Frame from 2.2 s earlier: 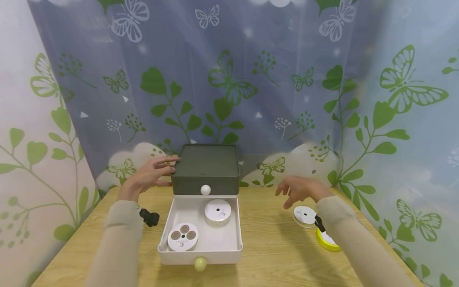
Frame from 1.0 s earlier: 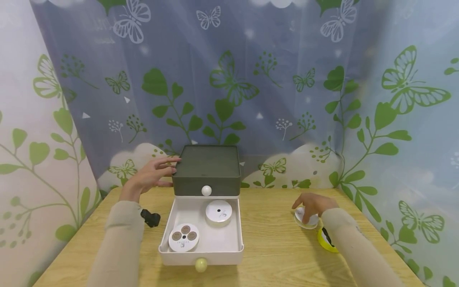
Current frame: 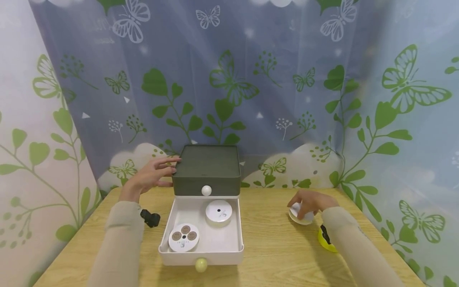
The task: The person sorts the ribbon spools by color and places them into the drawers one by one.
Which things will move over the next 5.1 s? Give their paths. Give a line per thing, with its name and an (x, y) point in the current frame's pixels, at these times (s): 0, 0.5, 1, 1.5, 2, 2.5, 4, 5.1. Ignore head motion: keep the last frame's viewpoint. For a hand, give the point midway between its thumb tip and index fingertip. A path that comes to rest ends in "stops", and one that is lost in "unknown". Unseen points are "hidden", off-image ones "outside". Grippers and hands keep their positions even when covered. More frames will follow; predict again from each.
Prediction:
white ribbon spool: (301, 214) (295, 208) (288, 206) (281, 204) (272, 203) (264, 202) (233, 213) (223, 223)
right hand: (291, 210) (285, 205) (279, 203) (273, 202) (266, 202) (259, 203) (229, 214) (219, 226)

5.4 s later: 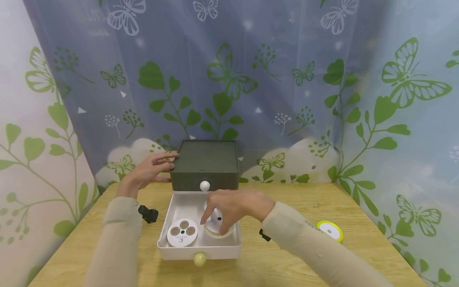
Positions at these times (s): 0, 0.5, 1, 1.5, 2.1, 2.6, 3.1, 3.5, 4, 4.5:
white ribbon spool: (218, 222) (219, 227) (220, 230) stops
right hand: (214, 224) (214, 229) (215, 233) (217, 234) (216, 229) (210, 226) (210, 239) (209, 247) (205, 255) (204, 262)

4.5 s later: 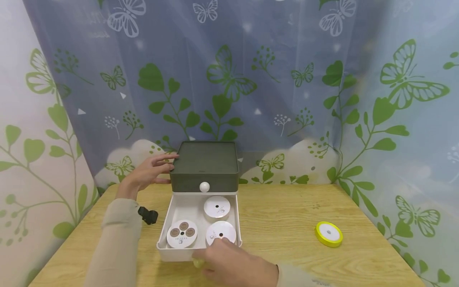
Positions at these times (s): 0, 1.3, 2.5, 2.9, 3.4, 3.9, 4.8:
white ribbon spool: (221, 234) (222, 217) (222, 205) (222, 201) hidden hidden hidden
white drawer with yellow-green knob: (202, 230) (203, 218) (203, 210) (204, 207) (204, 204) stops
right hand: (204, 264) (204, 235) (204, 219) (204, 213) (205, 207) (205, 204) (206, 203)

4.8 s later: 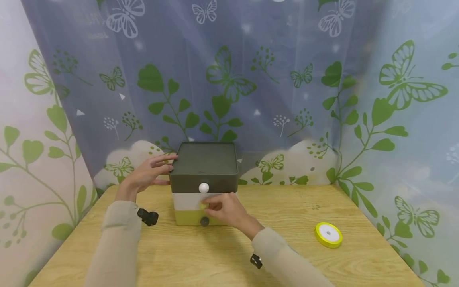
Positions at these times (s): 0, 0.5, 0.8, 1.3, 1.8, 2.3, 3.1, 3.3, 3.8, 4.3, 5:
yellow-green drawer with dark knob: (204, 218) (204, 218) (204, 218) (204, 218) (203, 218) (204, 218) (204, 222) (204, 223) (203, 226) (204, 230) (203, 234)
right hand: (205, 204) (206, 216) (207, 218) (206, 218) (205, 218) (205, 218) (204, 224) (204, 226) (204, 233) (203, 240) (203, 249)

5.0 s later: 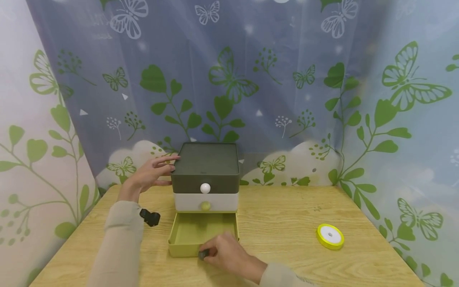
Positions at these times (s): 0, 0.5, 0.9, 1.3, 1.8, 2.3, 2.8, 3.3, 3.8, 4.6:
right hand: (204, 249) (203, 255) (202, 258) (201, 261) (202, 261) (224, 236) (269, 225) (304, 228) (318, 235) (313, 233)

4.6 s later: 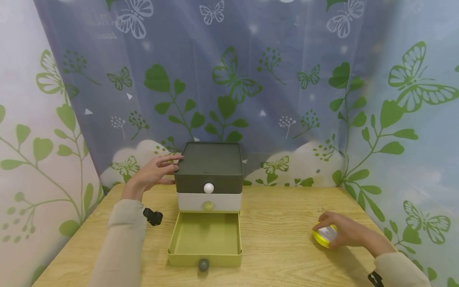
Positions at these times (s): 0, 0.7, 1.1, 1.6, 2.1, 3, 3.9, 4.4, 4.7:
yellow ribbon spool: (326, 235) (307, 228) (293, 225) (278, 225) (262, 224) (241, 225) (225, 230) (216, 233) (211, 234)
right hand: (317, 234) (297, 229) (286, 225) (273, 226) (258, 225) (239, 228) (224, 231) (215, 235) (211, 236)

